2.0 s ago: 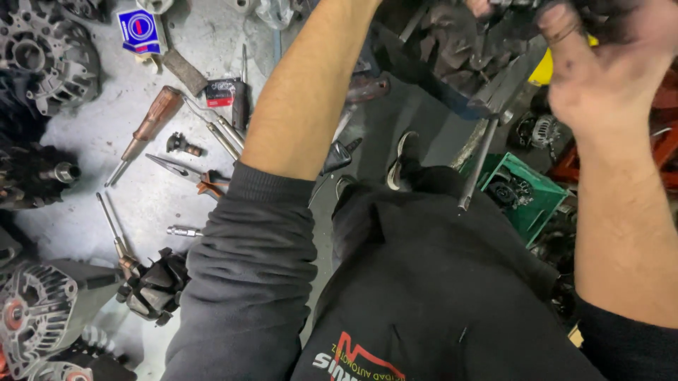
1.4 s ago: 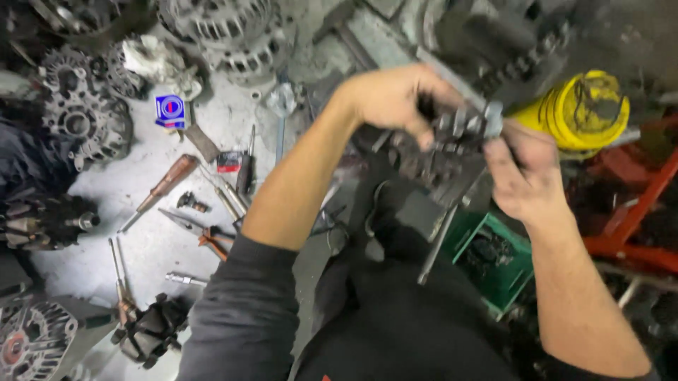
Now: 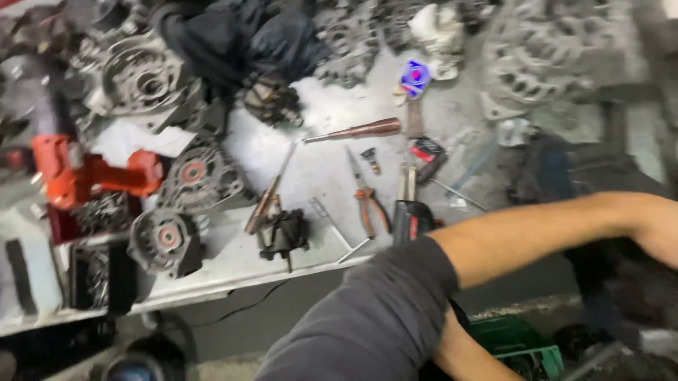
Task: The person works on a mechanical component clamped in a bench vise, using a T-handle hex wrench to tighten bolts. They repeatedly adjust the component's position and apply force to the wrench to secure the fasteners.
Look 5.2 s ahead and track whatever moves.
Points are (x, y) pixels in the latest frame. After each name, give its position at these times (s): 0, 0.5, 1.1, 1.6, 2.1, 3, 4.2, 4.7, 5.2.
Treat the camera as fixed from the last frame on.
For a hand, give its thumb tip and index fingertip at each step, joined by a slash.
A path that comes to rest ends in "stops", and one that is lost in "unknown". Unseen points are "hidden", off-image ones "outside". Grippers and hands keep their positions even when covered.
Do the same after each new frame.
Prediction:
silver T-handle socket wrench: (337, 231) (396, 275) (528, 374) outside outside outside outside outside outside
right hand: (404, 318)/(401, 304) (372, 262)/(370, 245) outside outside outside outside outside outside outside

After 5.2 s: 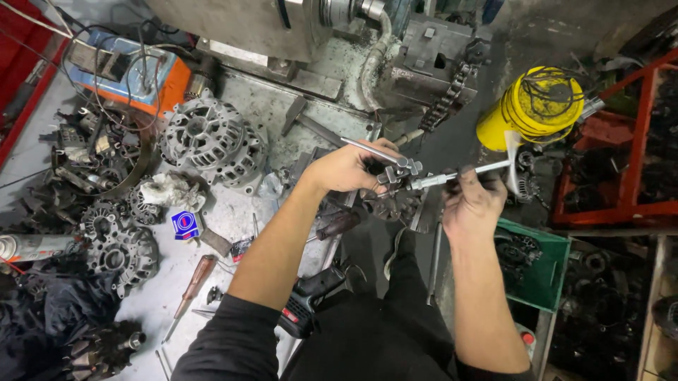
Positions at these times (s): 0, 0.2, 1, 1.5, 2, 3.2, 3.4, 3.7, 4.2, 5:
silver T-handle socket wrench: (466, 173) (467, 173) (454, 168) (454, 175) (457, 179) (452, 163) (454, 157) (458, 161) (460, 157) (470, 161)
right hand: (463, 169)/(467, 168) (463, 162)/(463, 156) (455, 174)/(454, 159) (454, 175)/(454, 172) (455, 179)/(456, 172) (452, 165)/(457, 157) (452, 161)/(452, 149) (451, 155)/(464, 144) (452, 163)/(454, 152) (460, 167)/(466, 159)

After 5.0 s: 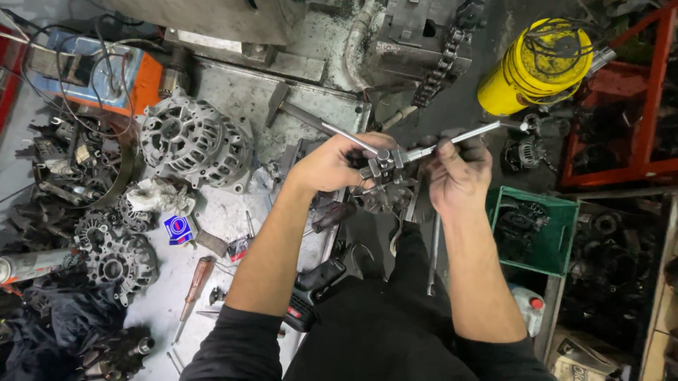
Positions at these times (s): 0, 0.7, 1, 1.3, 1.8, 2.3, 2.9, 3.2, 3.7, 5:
silver T-handle socket wrench: (456, 140) (460, 137) (457, 140) (456, 145) (464, 143) (456, 161) (451, 159) (448, 173) (438, 167) (412, 124)
metal bearing puller with sliding bar: (383, 165) (384, 166) (382, 170) (380, 180) (386, 178) (383, 184) (380, 183) (376, 185) (367, 188) (349, 152)
left hand: (366, 192)/(392, 153) (367, 191)/(393, 156) (366, 191)/(394, 158) (369, 192)/(394, 166) (366, 192)/(401, 165) (361, 190)/(395, 169) (361, 200)/(389, 175) (357, 205)/(380, 180) (347, 203)/(373, 178) (337, 177)/(354, 157)
right hand: (445, 148)/(452, 137) (502, 134)/(471, 103) (482, 136)/(479, 110) (460, 148)/(465, 122) (464, 146)/(528, 118) (505, 159)/(506, 141) (508, 155)/(499, 132) (501, 172)/(501, 166) (482, 162)/(480, 141) (449, 111)/(451, 100)

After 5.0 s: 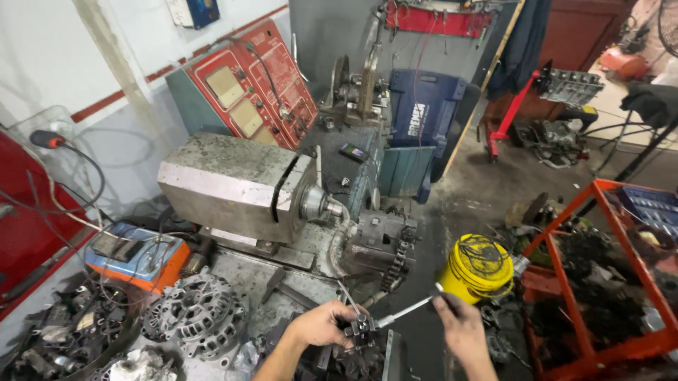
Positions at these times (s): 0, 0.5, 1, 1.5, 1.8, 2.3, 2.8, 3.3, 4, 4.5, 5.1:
silver T-handle socket wrench: (411, 309) (409, 317) (409, 299) (419, 301) (409, 300) (413, 302) (405, 300) (402, 298) (412, 308) (423, 325) (439, 341)
metal bearing puller with sliding bar: (360, 328) (353, 332) (344, 324) (339, 321) (338, 320) (335, 318) (329, 320) (327, 317) (348, 323) (345, 316) (381, 345)
left hand: (350, 351)/(364, 332) (346, 354)/(356, 335) (342, 343)/(352, 323) (337, 339)/(352, 321) (335, 338)/(349, 324) (335, 338)/(349, 322) (332, 337)/(343, 324) (331, 334)/(344, 321) (352, 342)/(362, 329) (351, 338)/(363, 321) (368, 365)/(384, 336)
right hand: (437, 299)/(438, 291) (438, 311)/(440, 305) (426, 292)/(415, 275) (423, 293)/(418, 282) (410, 294)/(412, 289) (416, 294)/(411, 280) (400, 301)/(400, 299) (400, 299)/(396, 300) (420, 307)/(417, 296) (422, 323)/(443, 300) (435, 340)/(470, 319)

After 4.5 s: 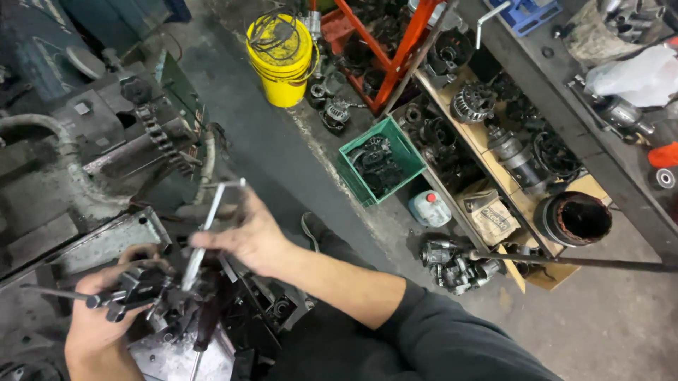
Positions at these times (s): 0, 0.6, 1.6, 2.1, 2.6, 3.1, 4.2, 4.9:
silver T-handle socket wrench: (204, 235) (237, 227) (269, 219) (248, 233) (247, 231) (249, 222) (282, 210) (268, 226)
metal bearing puller with sliding bar: (131, 290) (198, 271) (205, 267) (206, 263) (211, 262) (211, 262) (196, 269) (202, 267)
left hand: (161, 299)/(158, 271) (203, 296)/(193, 262) (208, 295)/(202, 260) (208, 292)/(202, 256) (214, 292)/(204, 254) (212, 292)/(204, 254) (212, 303)/(198, 266) (218, 302)/(202, 258)
right hand: (198, 241)/(208, 186) (231, 232)/(248, 180) (298, 201)/(299, 194) (287, 227)/(264, 194) (284, 237)/(250, 183) (281, 219)/(256, 176) (301, 181)/(317, 185) (299, 214)/(271, 198)

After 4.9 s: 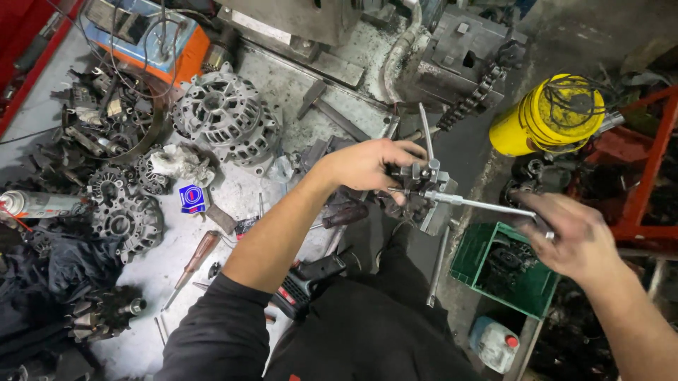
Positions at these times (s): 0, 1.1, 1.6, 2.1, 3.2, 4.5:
silver T-handle socket wrench: (483, 205) (489, 202) (514, 211) (499, 207) (500, 183) (357, 106)
metal bearing puller with sliding bar: (423, 177) (431, 174) (450, 164) (448, 160) (435, 169) (435, 169)
left hand: (399, 206)/(430, 172) (421, 202)/(439, 165) (480, 163)/(463, 157) (471, 160)/(455, 158) (435, 175)/(432, 162) (438, 200)/(427, 156)
right hand: (518, 225)/(517, 193) (539, 206)/(540, 205) (527, 220)/(532, 198) (513, 211)/(530, 238) (525, 192)/(521, 176) (386, 121)/(378, 104)

